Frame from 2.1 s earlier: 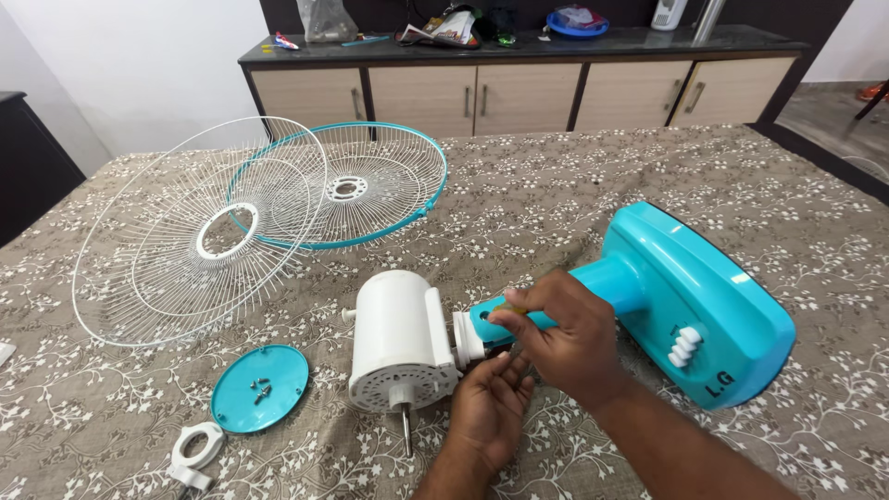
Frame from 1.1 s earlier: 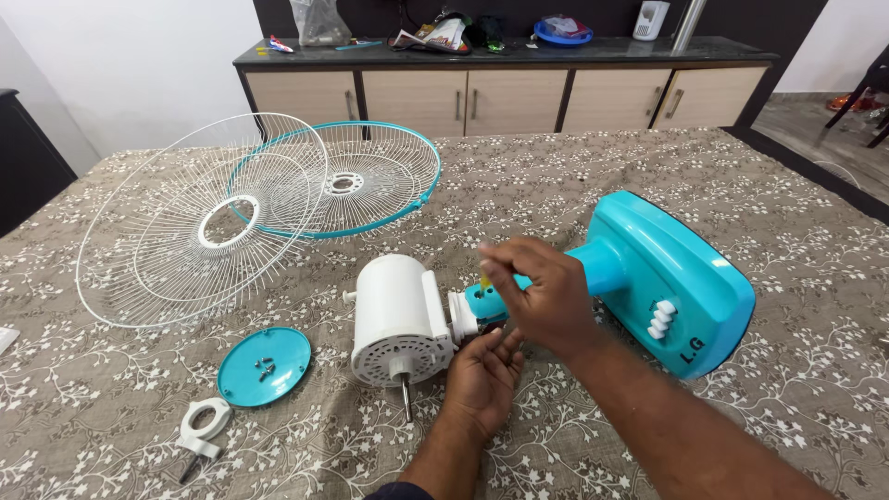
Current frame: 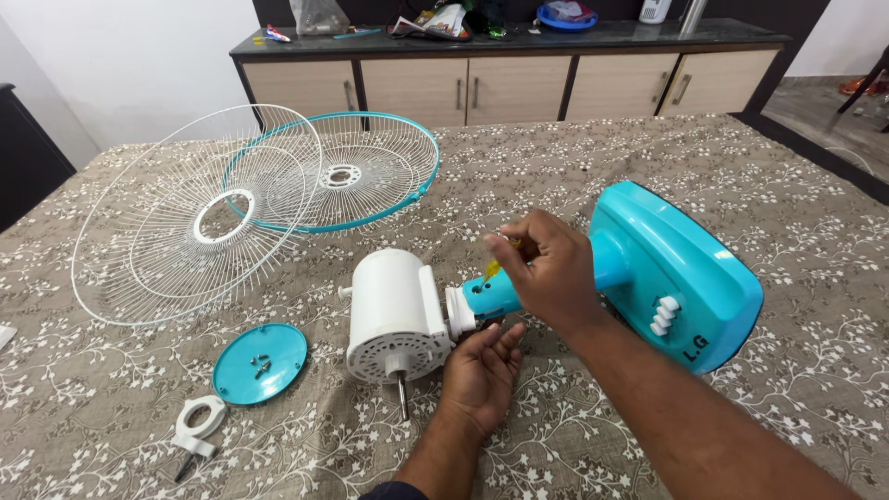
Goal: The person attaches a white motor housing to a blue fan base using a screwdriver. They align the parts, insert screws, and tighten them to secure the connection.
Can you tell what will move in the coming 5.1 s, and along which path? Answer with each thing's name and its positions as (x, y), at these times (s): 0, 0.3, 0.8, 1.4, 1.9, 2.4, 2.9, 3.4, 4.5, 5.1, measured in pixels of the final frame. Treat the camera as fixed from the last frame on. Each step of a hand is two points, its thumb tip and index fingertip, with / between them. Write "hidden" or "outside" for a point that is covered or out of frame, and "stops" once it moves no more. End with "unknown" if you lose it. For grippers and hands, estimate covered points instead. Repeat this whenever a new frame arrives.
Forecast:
right hand: (490, 242)/(507, 235) (504, 248)/(511, 227) (476, 251)/(494, 232) (478, 261)/(490, 239) (464, 267)/(486, 242) (486, 270)/(486, 244) (481, 251)/(500, 229) (482, 262)/(474, 239) (489, 248)/(505, 229) (486, 262)/(483, 245)

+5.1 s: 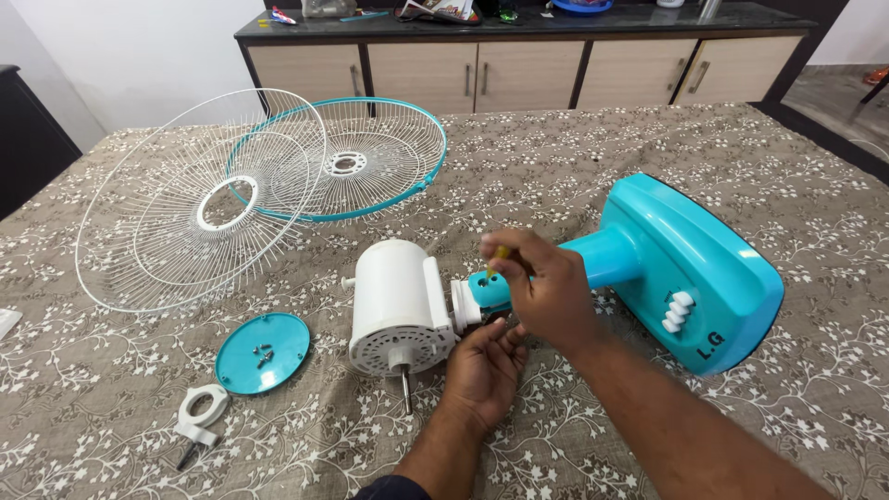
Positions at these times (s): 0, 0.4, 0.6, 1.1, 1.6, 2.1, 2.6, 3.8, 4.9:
yellow screwdriver: (497, 260) (500, 291) (496, 290) (491, 273) (504, 259) (500, 249) (493, 246) (582, 268) (572, 277)
blue fan base: (651, 264) (651, 264) (651, 264) (651, 264) (651, 264) (651, 264) (651, 264) (662, 263) (643, 229)
left hand: (499, 321)/(507, 318) (498, 323)/(513, 318) (499, 323)/(515, 320) (497, 326)/(513, 325) (500, 324)/(507, 319) (501, 322)/(503, 317) (499, 321)/(507, 320) (487, 312)/(480, 236) (494, 325)/(470, 268)
right hand: (492, 255)/(489, 238) (500, 286)/(500, 274) (486, 291)/(491, 274) (473, 279)/(484, 259) (482, 266)/(504, 225) (499, 256)/(485, 217) (475, 252)/(484, 228) (571, 265)/(591, 240) (570, 276)/(599, 254)

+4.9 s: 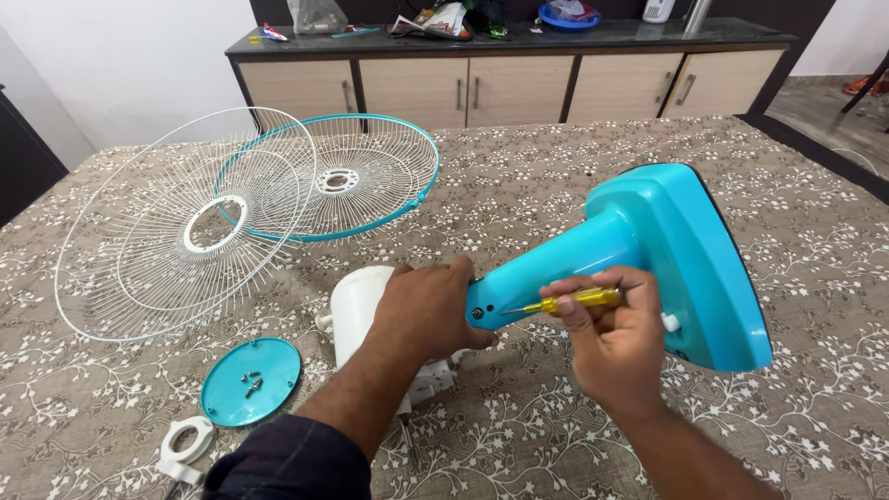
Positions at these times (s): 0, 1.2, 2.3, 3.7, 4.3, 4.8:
yellow screwdriver: (567, 301) (506, 308) (541, 353) hidden (541, 364) (454, 389)
blue fan base: (639, 250) (635, 249) (645, 270) (634, 276) stops
left hand: (488, 350)/(462, 291) (482, 351)/(460, 291) (468, 256)/(453, 234) (377, 397)/(340, 318) (382, 383)/(334, 317) (196, 471)/(146, 448)
right hand: (565, 300)/(594, 277) (497, 312)/(520, 290) (531, 359)/(533, 324) (561, 278)/(564, 286) (563, 309)/(545, 342) (455, 419)/(472, 392)

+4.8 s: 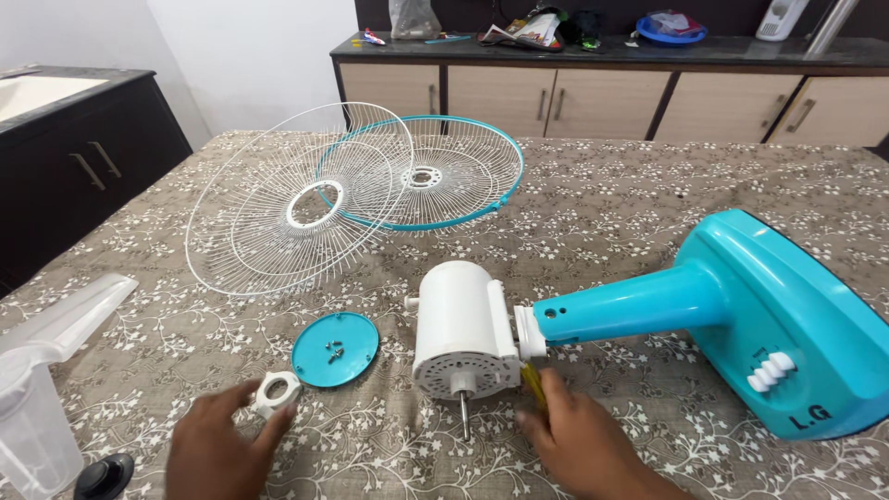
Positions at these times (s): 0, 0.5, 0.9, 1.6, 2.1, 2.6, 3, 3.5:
yellow screwdriver: (533, 383) (592, 426) (664, 419) stops
screw with white wing knob: (268, 413) (259, 414) (450, 399) (620, 302) (570, 281) (560, 291) stops
left hand: (294, 412)/(257, 384) (274, 428)/(244, 412) (444, 418)/(435, 386) (555, 355)/(540, 310) (544, 350)/(527, 311) (543, 345)/(529, 309) stops
right hand: (524, 416)/(542, 394) (603, 453)/(611, 428) (630, 437)/(638, 382) (616, 318)/(619, 283) (569, 301)/(574, 290) (561, 314)/(572, 313) (570, 317)/(565, 292) (586, 335)/(546, 281)

